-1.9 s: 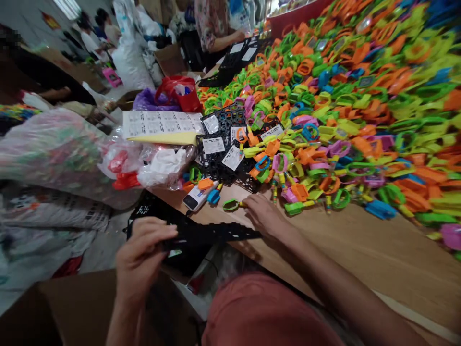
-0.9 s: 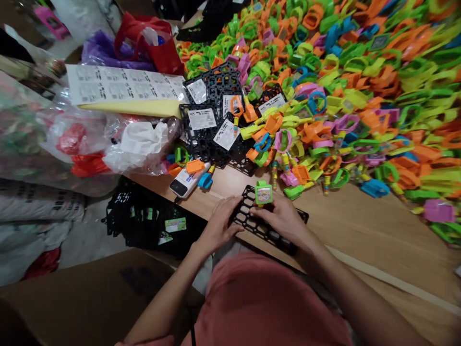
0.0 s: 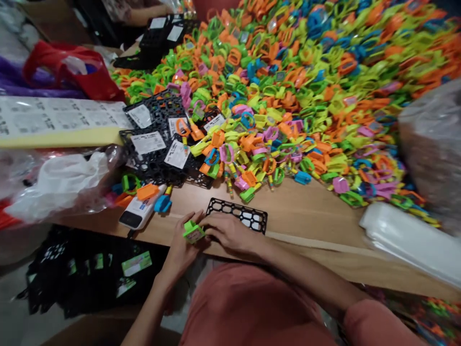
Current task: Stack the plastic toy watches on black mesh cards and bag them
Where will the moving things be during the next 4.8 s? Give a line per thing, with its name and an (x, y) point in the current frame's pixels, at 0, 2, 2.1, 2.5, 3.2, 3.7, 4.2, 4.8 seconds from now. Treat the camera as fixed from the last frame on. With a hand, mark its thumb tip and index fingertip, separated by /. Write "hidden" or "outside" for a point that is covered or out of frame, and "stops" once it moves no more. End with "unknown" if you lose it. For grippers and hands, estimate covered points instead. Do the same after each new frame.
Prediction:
black mesh card: (236, 221) (240, 230) (240, 230) (242, 233) (241, 224) (240, 233) (242, 237) (239, 235)
green toy watch: (248, 194) (202, 222) stops
pink toy watch: (241, 183) (232, 193) (226, 193) (223, 203) (207, 211) stops
pink toy watch: (228, 154) (228, 154) (228, 154) (228, 154) (228, 154) (228, 154) (218, 193) (213, 205)
right hand: (207, 228)/(199, 230) (242, 187)/(236, 183) (239, 193)/(232, 191) (216, 213)/(215, 216) (213, 216)/(208, 220) (233, 174)/(232, 170) (220, 208)/(217, 210) (232, 190)/(234, 186)

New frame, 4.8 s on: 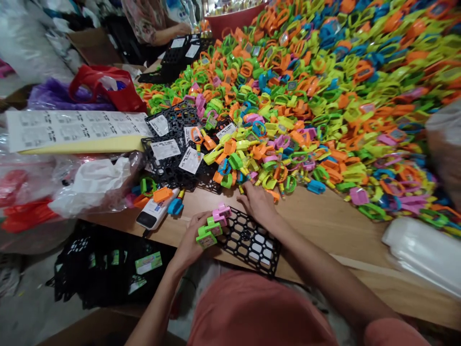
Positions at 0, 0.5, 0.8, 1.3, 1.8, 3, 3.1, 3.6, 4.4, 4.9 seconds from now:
black mesh card: (248, 242) (249, 240) (250, 241) (248, 244) hidden (230, 229) (229, 229) (237, 227) (237, 231) (237, 231)
black mesh card with white label: (194, 168) (194, 168) (194, 168) (194, 168) (194, 168) (194, 168) (194, 168) (194, 168) (194, 168) (207, 174)
green toy watch: (205, 240) (206, 240) (206, 240) (206, 240) hidden (191, 236) stops
green toy watch: (212, 229) (213, 230) (213, 230) (214, 231) hidden (198, 223) (199, 221) (202, 221) (198, 223) (198, 223)
pink toy watch: (218, 218) (219, 219) (219, 219) (220, 219) hidden (202, 212) stops
pink toy watch: (224, 210) (224, 211) (224, 210) (226, 211) hidden (205, 203) stops
green toy watch: (235, 162) (241, 187) (245, 180) (236, 197) hidden (206, 194) stops
yellow toy watch: hidden (212, 160) (212, 160) (212, 160) (214, 197) (232, 201) (230, 203) (219, 229) (209, 240) (209, 240)
right hand: (242, 196)/(244, 192) (253, 203)/(248, 199) (249, 201)/(247, 198) (238, 209)/(230, 210) (231, 202)/(222, 205) (227, 220)/(228, 212) (227, 223)/(228, 214) (217, 239)/(216, 241) (251, 197)/(252, 196) (253, 198)/(249, 187)

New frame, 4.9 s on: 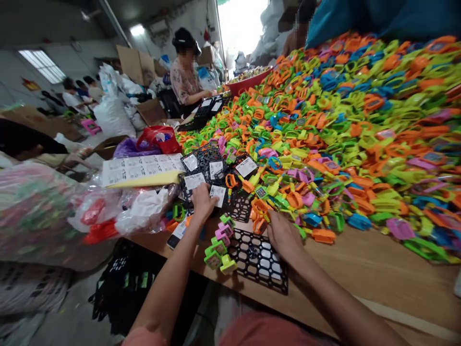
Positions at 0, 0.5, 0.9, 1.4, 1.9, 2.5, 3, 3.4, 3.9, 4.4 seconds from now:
black mesh card: (257, 259) (257, 259) (257, 259) (258, 253) (252, 263) (255, 261) (253, 267) stops
black mesh card with white label: (227, 202) (208, 175) (205, 182) stops
orange toy watch: (260, 210) (281, 221) (260, 233) hidden hidden hidden hidden hidden hidden hidden
orange toy watch: hidden (257, 213) (257, 213) (257, 213) (257, 213) (235, 246) (232, 249) (229, 253) hidden hidden
orange toy watch: hidden hidden hidden (260, 224) (260, 224) (260, 224) (251, 227) (245, 229) (234, 237) hidden
left hand: (217, 198)/(211, 188) (195, 161)/(190, 151) (233, 229)/(235, 208) (241, 243)/(236, 216) (232, 245)/(226, 218) (222, 243)/(228, 217) (233, 237)/(237, 217) (226, 233)/(231, 214) (229, 233)/(232, 213) (233, 231)/(233, 215)
right hand: (272, 225)/(268, 214) (277, 222)/(276, 225) (251, 250)/(250, 254) (243, 258)/(235, 262) (245, 225)/(240, 224) (243, 252)/(233, 256) (252, 233)/(247, 233) (253, 232)/(248, 230) (242, 248)/(235, 250) (233, 217)/(229, 209)

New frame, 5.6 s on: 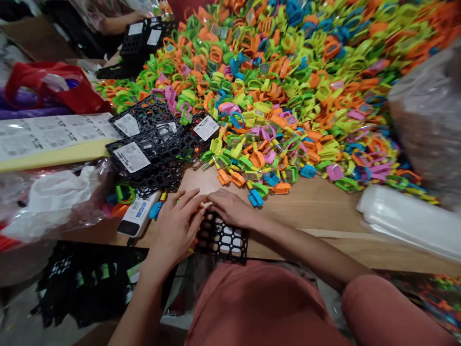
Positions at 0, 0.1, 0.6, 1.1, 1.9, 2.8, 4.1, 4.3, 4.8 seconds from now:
black mesh card: (218, 235) (221, 233) (223, 222) (223, 224) (225, 221) (225, 225) stops
orange toy watch: (204, 176) (204, 176) (204, 176) (205, 193) (203, 192) (202, 193) hidden hidden hidden
blue toy watch: (256, 199) (255, 200) (249, 203) (230, 220) (209, 231) (202, 237) stops
green toy watch: hidden hidden (258, 197) (258, 197) (258, 197) (248, 204) (214, 223) (207, 227) (205, 227)
green toy watch: hidden hidden (221, 178) (221, 178) (221, 178) (221, 178) (221, 178) (221, 178) (220, 197)
left hand: (204, 209)/(207, 197) (204, 208)/(207, 196) (175, 192)/(176, 179) (203, 214)/(200, 190) (195, 211)/(198, 189) (201, 214)/(199, 191) (207, 209)/(201, 187) (204, 208)/(201, 186) (201, 208)/(200, 186)
right hand: (214, 206)/(207, 205) (232, 198)/(227, 196) (248, 196)/(244, 200) (229, 208)/(222, 211) (216, 234)/(210, 241) (250, 198)/(241, 199) (216, 221)/(211, 226) (234, 190)/(234, 190) (217, 213)/(222, 211)

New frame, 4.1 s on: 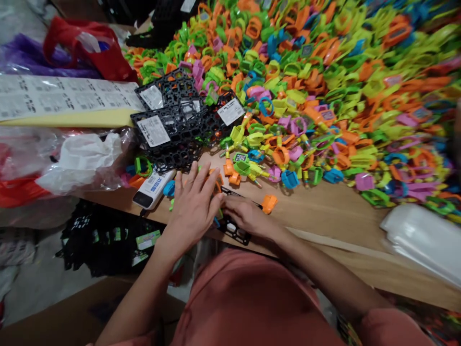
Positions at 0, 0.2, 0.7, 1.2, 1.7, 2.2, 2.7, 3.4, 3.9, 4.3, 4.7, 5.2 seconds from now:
black mesh card: (232, 215) (234, 211) (232, 214) (234, 217) (230, 217) (227, 220) (227, 226) (227, 218) (226, 222) (221, 209) (223, 206) (222, 206)
green toy watch: hidden hidden hidden hidden (168, 207) (168, 207) (168, 208) (166, 209) (166, 209) (161, 213) (164, 207) (163, 207)
green toy watch: (228, 209) (221, 212) (218, 211) (220, 212) (215, 217) (214, 216) hidden hidden hidden hidden hidden hidden
green toy watch: (241, 166) (241, 166) (239, 184) (230, 198) (220, 208) (219, 206) hidden hidden hidden hidden hidden hidden
orange toy watch: (235, 179) (235, 179) (235, 179) (235, 179) (235, 179) (228, 186) hidden hidden hidden hidden hidden hidden
orange toy watch: (228, 167) (228, 167) (228, 167) (228, 167) (228, 167) (228, 167) (228, 167) (226, 160) (226, 188) hidden hidden hidden
orange toy watch: (269, 204) (269, 204) (269, 204) (269, 204) (269, 204) (269, 204) (269, 204) (269, 204) (269, 204) (268, 202) (268, 200) (225, 201)
left hand: (222, 194)/(219, 170) (219, 193)/(219, 170) (216, 192)/(217, 170) (220, 192)/(218, 169) (218, 190)/(217, 169) (215, 188)/(216, 169) (224, 185)/(217, 167) (217, 185)/(218, 168) (223, 188)/(223, 166) (220, 183)/(222, 174) (219, 184)/(218, 168) (216, 185)/(219, 167)
right hand: (227, 207)/(221, 212) (250, 181)/(250, 180) (230, 200)/(234, 199) (233, 208)/(224, 211) (239, 171)/(235, 174) (229, 193)/(220, 191) (226, 203)/(218, 206) (228, 177)/(222, 174) (230, 198)/(221, 199) (250, 208)/(247, 208) (265, 219)/(266, 215) (222, 218)/(226, 206)

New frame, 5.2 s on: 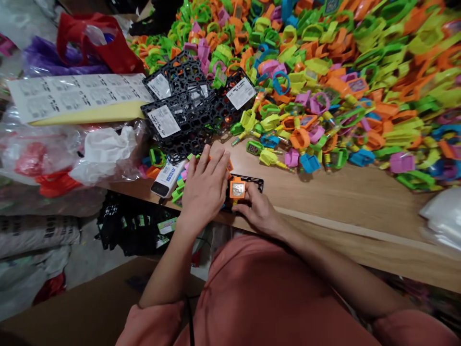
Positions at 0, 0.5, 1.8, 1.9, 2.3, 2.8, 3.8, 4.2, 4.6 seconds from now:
orange toy watch: (238, 188) (237, 195) (231, 205) (231, 205) (229, 202) (229, 203) (229, 204) (230, 203) (230, 208)
yellow toy watch: (269, 158) (269, 158) (243, 175) (240, 183) (238, 194) hidden hidden hidden hidden
green toy watch: (254, 148) (254, 148) (254, 148) (254, 148) (254, 148) (254, 148) (242, 177) (235, 193) hidden
left hand: (228, 173)/(230, 154) (227, 174)/(232, 153) (236, 176)/(230, 152) (236, 177)/(230, 153) (237, 177)/(232, 152) (248, 179)/(239, 151) (227, 172)/(234, 149) (241, 168)/(236, 148) (236, 170)/(235, 152)
right hand: (235, 205)/(238, 194) (240, 206)/(240, 201) (248, 188)/(242, 187) (243, 193)/(235, 192) (244, 199)/(237, 201) (239, 203)/(230, 207) (242, 188)/(238, 189) (242, 195)/(232, 195) (244, 157)/(241, 158)

